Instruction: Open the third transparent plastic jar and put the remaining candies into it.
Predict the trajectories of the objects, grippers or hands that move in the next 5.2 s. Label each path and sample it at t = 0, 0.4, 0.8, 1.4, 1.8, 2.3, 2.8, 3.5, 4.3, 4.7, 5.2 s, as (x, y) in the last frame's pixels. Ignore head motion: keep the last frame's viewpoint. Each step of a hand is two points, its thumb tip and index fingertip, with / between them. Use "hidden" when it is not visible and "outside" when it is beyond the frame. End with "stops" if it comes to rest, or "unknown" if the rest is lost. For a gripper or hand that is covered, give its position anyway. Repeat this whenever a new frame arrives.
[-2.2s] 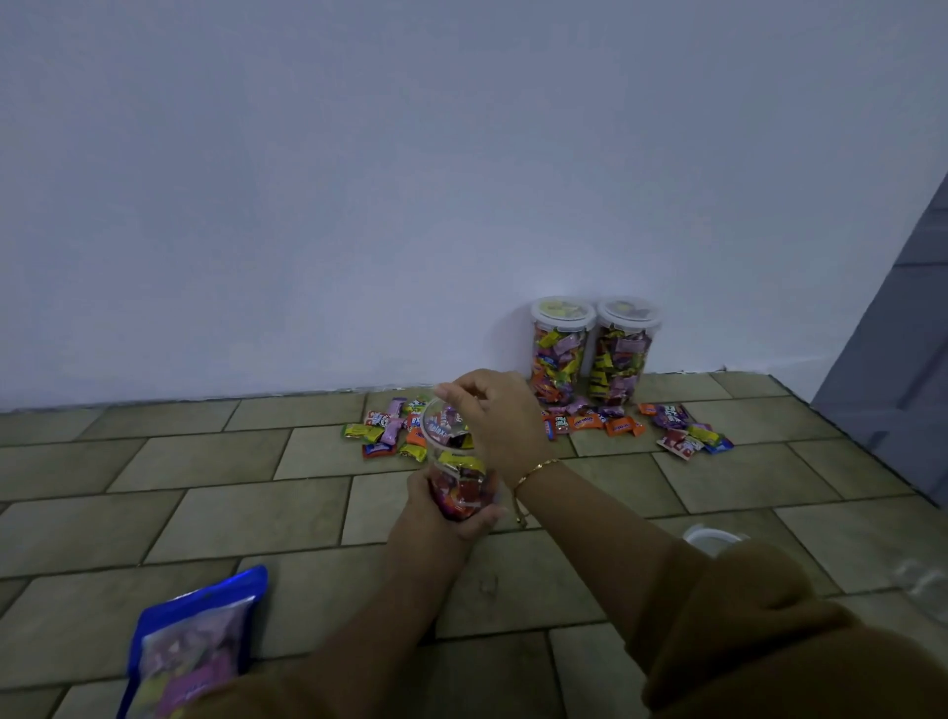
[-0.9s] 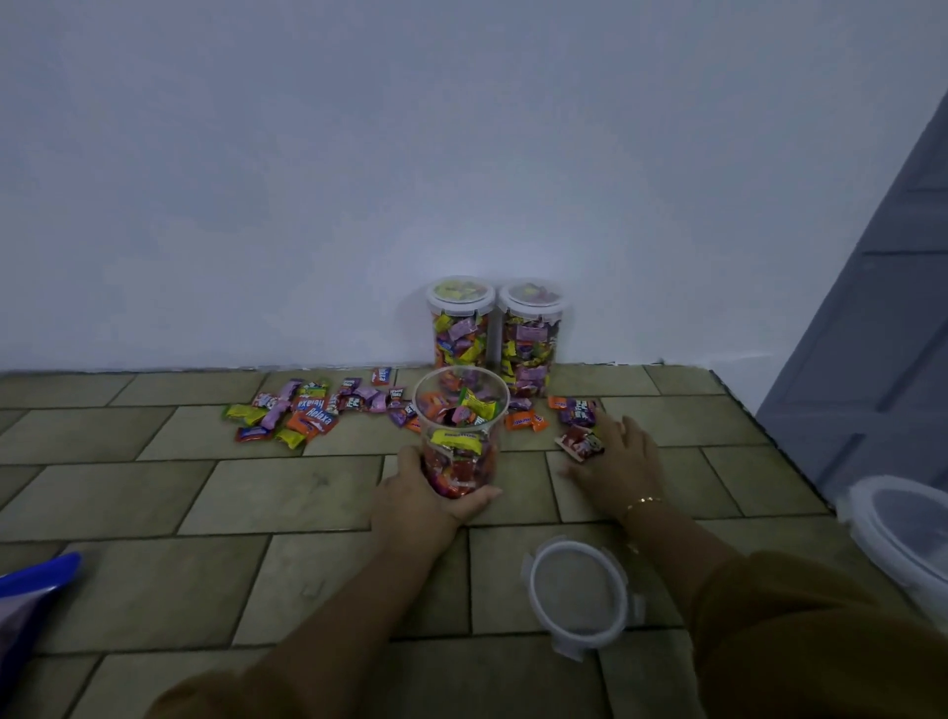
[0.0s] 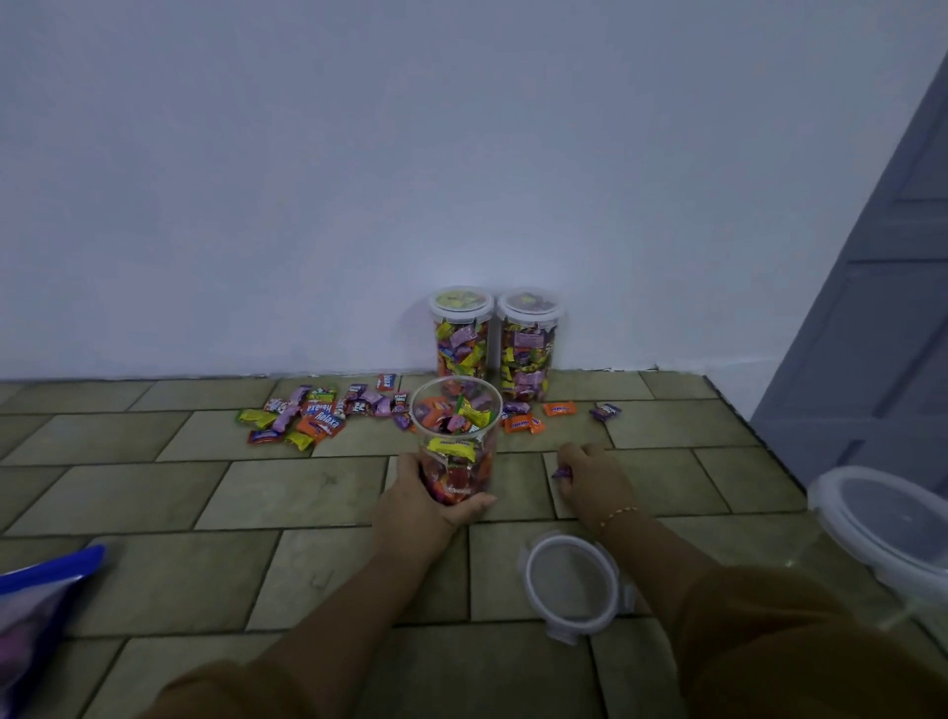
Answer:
clear plastic jar of candies: (455, 442) (447, 471) (442, 479) (426, 486) (430, 484) (437, 448) (439, 423) (443, 420) (450, 461) (456, 488) (439, 507)
handful of wrapped candies: (567, 471) (553, 422) (493, 374) (447, 453) (438, 453) hidden hidden hidden hidden hidden hidden
blue-purple wrapped candy: hidden (561, 498) (561, 498) (561, 498) (561, 498) (556, 489) (579, 438) hidden hidden hidden hidden
handful of orange and purple candies: hidden hidden hidden (557, 410) (557, 410) (557, 410) (557, 410) (519, 412) (547, 402) (480, 386) (429, 460)
left hand: (494, 496)/(435, 463) (489, 533)/(426, 486) (485, 544)/(422, 493) (482, 546)/(424, 501) (482, 544)/(421, 495) (476, 503)/(415, 467) (474, 473)/(416, 441) (479, 467)/(421, 441) (487, 523)/(425, 481) (499, 558)/(436, 513) (494, 574)/(436, 519)
right hand: (565, 474)/(566, 462) (528, 428)/(529, 420) (473, 360)/(470, 357) (433, 433)/(429, 433) (448, 426)/(438, 418) (557, 492)/(543, 470) (568, 434)/(584, 408) (493, 421)/(514, 401) (522, 387)/(527, 402) (453, 369)/(459, 397) (436, 445)/(421, 439)

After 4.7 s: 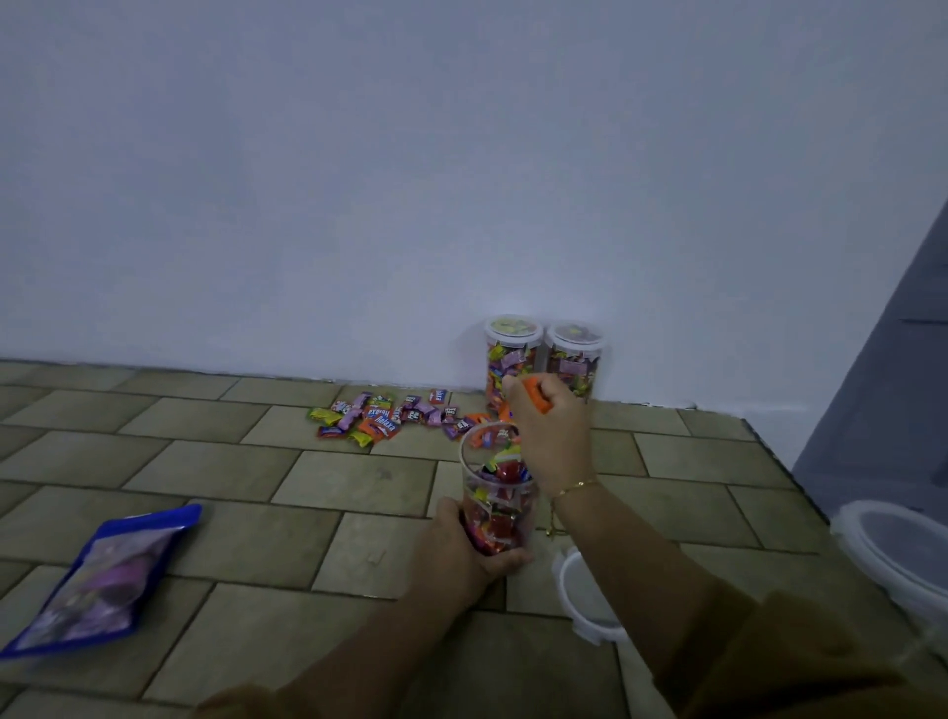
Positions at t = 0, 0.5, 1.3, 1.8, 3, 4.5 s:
clear plastic jar of candies: (498, 489) (482, 503) (469, 471) (466, 447) (491, 483) (501, 493)
handful of orange and purple candies: (532, 393) (485, 450) hidden hidden hidden hidden
handful of wrapped candies: (360, 424) (360, 424) (360, 424) (368, 420) (385, 407) hidden
left hand: (533, 554)/(477, 510) (529, 566)/(478, 515) (389, 460)/(361, 437) (398, 418)/(361, 391) (411, 412)/(408, 403) (441, 409)/(441, 413)
right hand: (509, 378)/(511, 403) (490, 440)/(476, 436) (430, 471)/(521, 392) (424, 477)/(486, 413) (455, 512)/(514, 443) (463, 523)/(524, 445)

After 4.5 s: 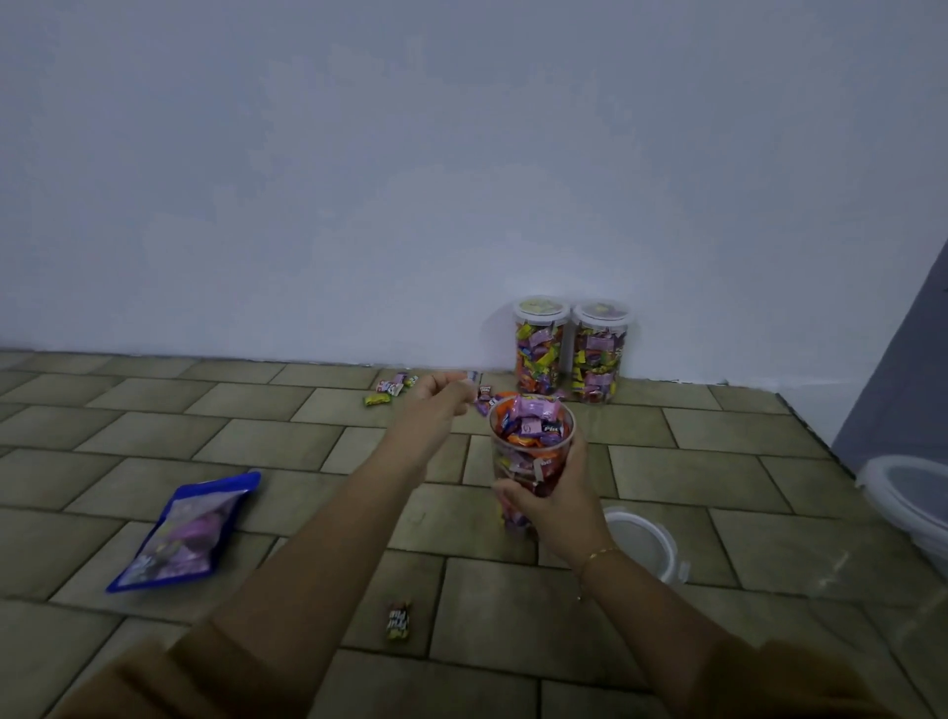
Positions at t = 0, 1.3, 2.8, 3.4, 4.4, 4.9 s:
clear plastic jar of candies: (529, 460) (503, 503) (525, 432) (515, 409) (511, 446) (520, 463)
yellow wrapped candy: (398, 621) (504, 451) hidden hidden hidden hidden
few wrapped candies: hidden (437, 407) (437, 407) (440, 406) (415, 444) (494, 402)
left hand: (471, 382)/(471, 385) (496, 440)/(532, 428) (459, 377)/(454, 361) (453, 415)/(438, 377) (419, 441)/(414, 428) (504, 400)/(504, 370)
right hand: (494, 486)/(549, 416) (451, 521)/(510, 443) (490, 461)/(547, 401) (481, 436)/(540, 381) (479, 477)/(534, 411) (480, 494)/(536, 425)

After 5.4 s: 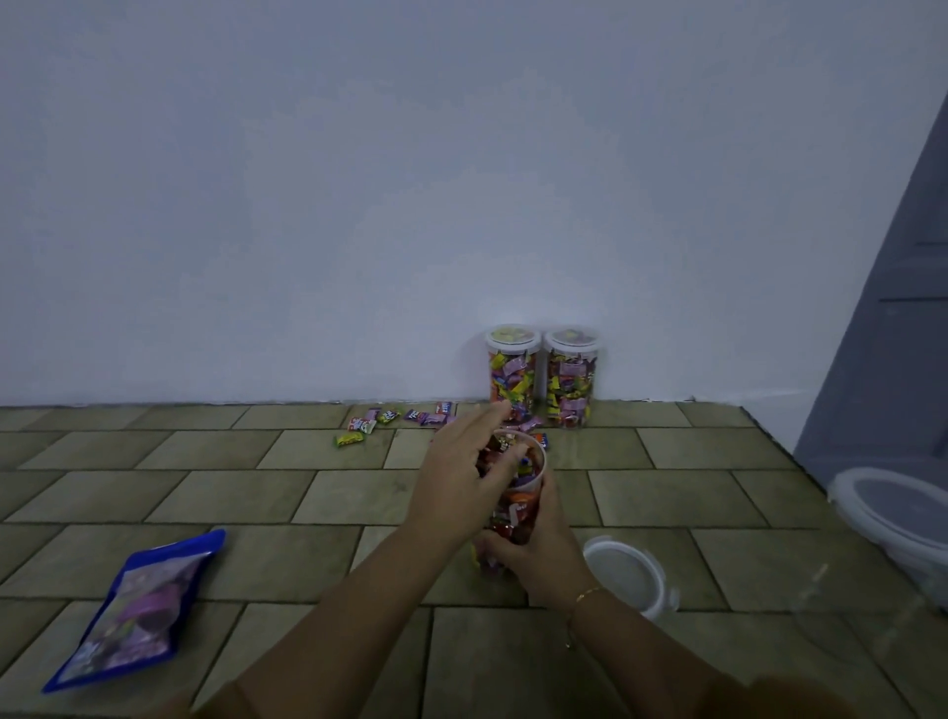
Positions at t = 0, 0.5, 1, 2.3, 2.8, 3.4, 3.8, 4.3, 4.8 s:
clear plastic jar of candies: (514, 501) (521, 510) (504, 504) (504, 512) (503, 510) (506, 517) (506, 520) (522, 515) (609, 437)
white-rimmed clip lid: (624, 580) (624, 580) (621, 566) (502, 455) (500, 457) (504, 460) (505, 462) (525, 461) (613, 398)
left hand: (521, 439)/(504, 395) (537, 466)/(525, 416) (536, 497)/(450, 416) (517, 517)/(491, 441) (519, 514)/(481, 430) (517, 521)/(490, 438) (507, 513)/(486, 439) (528, 510)/(500, 446) (586, 431)/(559, 380)
right hand: (475, 534)/(523, 454) (483, 558)/(513, 468) (573, 584)/(557, 544) (500, 410)/(499, 435) (502, 409)/(498, 435) (519, 486)/(513, 436) (524, 479)/(513, 439) (516, 548)/(518, 478) (584, 462)/(618, 426)

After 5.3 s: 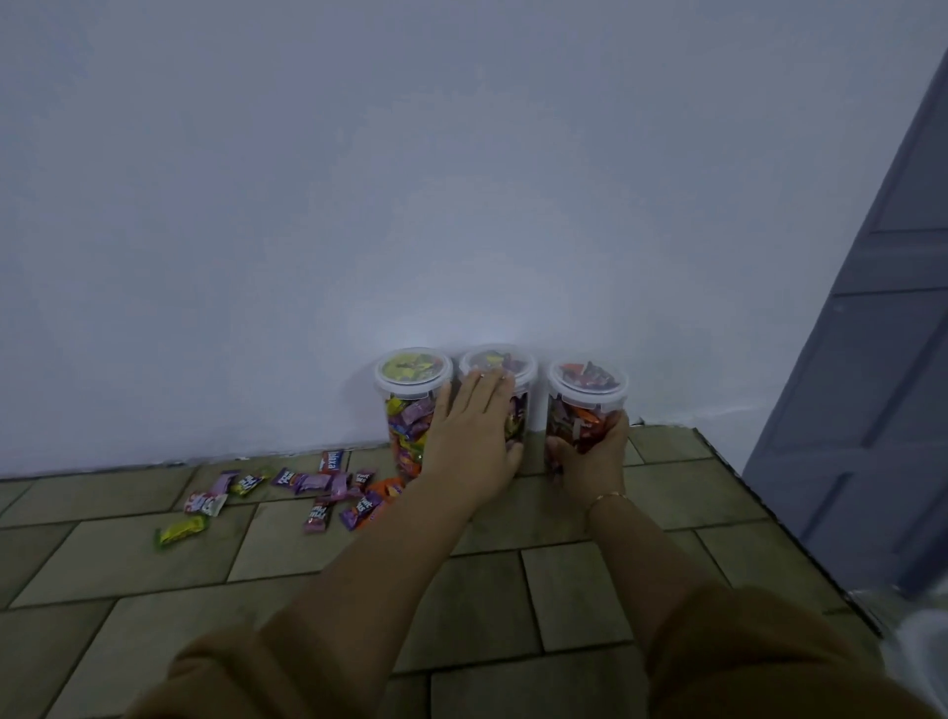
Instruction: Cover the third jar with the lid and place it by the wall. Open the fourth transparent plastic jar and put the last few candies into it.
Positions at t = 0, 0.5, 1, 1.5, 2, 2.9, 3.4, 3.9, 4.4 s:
white-rimmed clip lid: (588, 379) (572, 363) stops
empty clear plastic jar: (896, 667) (896, 667) (896, 667) (812, 680) (800, 689) (461, 619) (369, 633) (382, 604) (387, 637)
white-rimmed clip lid: (924, 655) (924, 655) (924, 655) outside (934, 640) (468, 561) (350, 562) (343, 559) (377, 561)
left hand: (519, 432)/(507, 362) (530, 456)/(508, 370) (593, 584)/(551, 466) outside/(808, 656) outside/(788, 627) (472, 649)/(425, 580) (335, 630)/(323, 581) (354, 609)/(344, 573) (387, 687)/(370, 558)
right hand: (544, 442)/(599, 410) (554, 457)/(600, 427) (603, 517)/(595, 511) (789, 622)/(766, 598) (845, 697)/(814, 620) (434, 645)/(435, 556) (277, 655)/(293, 565) (266, 617)/(318, 571) (396, 511)/(412, 586)

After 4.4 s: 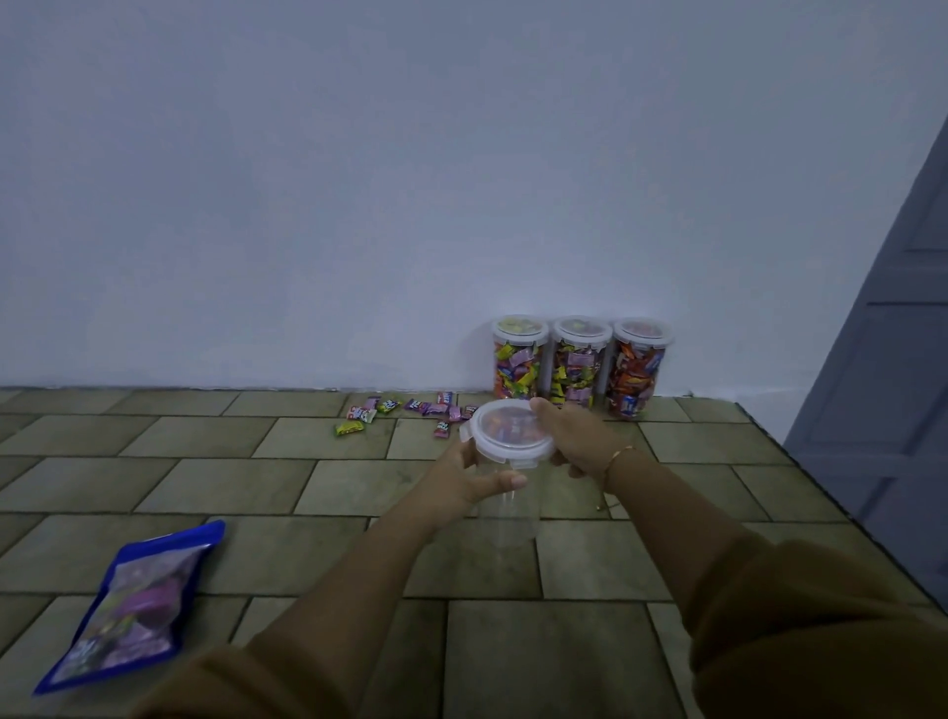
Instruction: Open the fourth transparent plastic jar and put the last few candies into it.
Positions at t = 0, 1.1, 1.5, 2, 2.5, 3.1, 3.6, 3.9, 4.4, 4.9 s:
white-rimmed clip lid: (512, 428) (506, 416) (584, 388) (620, 517) (612, 529) stops
handful of orange and purple candies: (483, 429) (483, 429) (483, 429) (483, 429) (483, 429) (483, 429) (486, 423) (471, 435) (442, 457) (481, 377)
handful of wrapped candies: (533, 430) (533, 430) (533, 430) (533, 430) (533, 430) (533, 430) (516, 423) (538, 438) (584, 467) (593, 384)
left hand: (531, 480)/(504, 431) (547, 472)/(478, 429) (529, 483)/(476, 431) (540, 481)/(488, 448) (475, 524)/(476, 472) (486, 445)/(441, 408) (496, 444)/(484, 414) unknown
right hand: (530, 394)/(537, 441) (533, 399)/(534, 429) (596, 376)/(608, 382) (603, 527)/(593, 510) (599, 490)/(609, 481) (533, 451)/(530, 410) (502, 440)/(502, 414) unknown

